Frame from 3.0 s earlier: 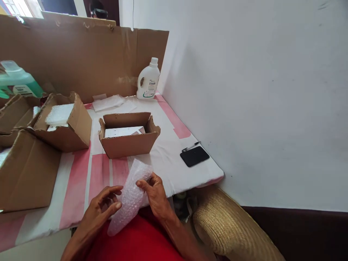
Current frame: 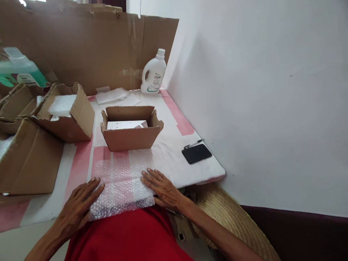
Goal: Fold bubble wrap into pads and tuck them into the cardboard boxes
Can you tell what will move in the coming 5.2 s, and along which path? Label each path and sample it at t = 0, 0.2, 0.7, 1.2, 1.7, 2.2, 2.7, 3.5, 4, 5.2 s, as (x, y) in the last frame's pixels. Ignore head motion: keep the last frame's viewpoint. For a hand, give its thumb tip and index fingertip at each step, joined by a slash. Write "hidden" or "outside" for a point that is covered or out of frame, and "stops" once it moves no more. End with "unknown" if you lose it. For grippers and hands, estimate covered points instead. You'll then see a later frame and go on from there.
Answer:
clear bubble wrap sheet: (122, 188) (121, 190) (122, 176) (121, 175) (121, 173) (123, 174) (122, 173) (122, 173) (135, 173) (130, 172)
left hand: (92, 205)/(103, 187) (87, 202)/(101, 190) (97, 184)/(95, 189) (98, 184)/(94, 184) (125, 193)/(128, 177) (125, 193)/(131, 179) (127, 193)/(131, 178) (107, 187)/(113, 183) (126, 192)/(134, 189) (123, 190)/(121, 181)
right hand: (149, 197)/(140, 179) (150, 191)/(142, 182) (150, 177)/(146, 178) (146, 172)/(147, 178) (149, 174)/(146, 177) (147, 178)/(148, 166) (132, 190)/(138, 167) (134, 192)/(139, 166) (134, 195)/(133, 193) (144, 186)/(141, 185)

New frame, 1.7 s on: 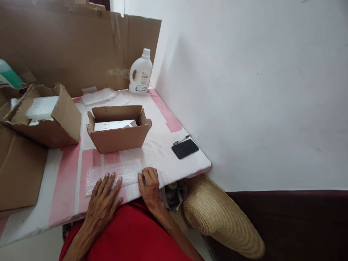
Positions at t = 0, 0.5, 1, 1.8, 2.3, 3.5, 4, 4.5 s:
clear bubble wrap sheet: (113, 176) (115, 176) (114, 176) (114, 175) (128, 174) (122, 174) (124, 189) (124, 198)
left hand: (118, 196)/(121, 179) (118, 196)/(124, 180) (121, 196)/(124, 179) (99, 192)/(105, 187) (119, 194)/(127, 190) (116, 192)/(113, 184) (110, 206)/(123, 203) (116, 213)/(122, 213)
right hand: (142, 173)/(139, 177) (139, 177)/(140, 166) (125, 192)/(130, 168) (128, 193)/(131, 167) (128, 196)/(126, 194) (137, 186)/(134, 186) (139, 197)/(131, 196) (128, 160)/(134, 169)

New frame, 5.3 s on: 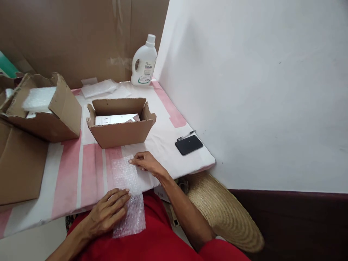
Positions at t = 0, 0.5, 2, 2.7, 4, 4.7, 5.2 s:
clear bubble wrap sheet: (128, 196) (132, 183) (135, 168) (137, 185) (131, 135) (122, 117) (121, 114)
left hand: (122, 210)/(126, 211) (122, 202)/(132, 196) (129, 177)/(125, 161) (132, 181)/(136, 176) (112, 147)/(128, 138) (116, 122)/(119, 120) (92, 114)/(89, 106)
right hand: (128, 160)/(137, 164) (140, 156)/(137, 154) (143, 176)/(142, 180) (138, 194)/(138, 178) (140, 139)/(135, 140) (125, 117)/(121, 116) (165, 102)/(157, 102)

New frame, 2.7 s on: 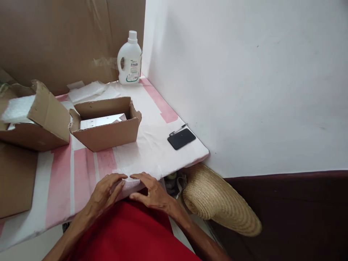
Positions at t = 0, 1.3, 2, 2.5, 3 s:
open cardboard box with white carton inside: (105, 125) (105, 125) (105, 125) (105, 125) (135, 123)
clear bubble wrap sheet: (128, 186) (109, 138) (105, 120) (103, 117) (134, 114)
left hand: (123, 183)/(127, 177) (92, 152)/(107, 141) (100, 125)/(104, 123) (70, 121)/(69, 113) (102, 145)/(100, 130)
right hand: (130, 195)/(129, 179) (120, 141)/(115, 142) (109, 120)/(105, 118) (144, 100)/(139, 101) (163, 126)/(155, 117)

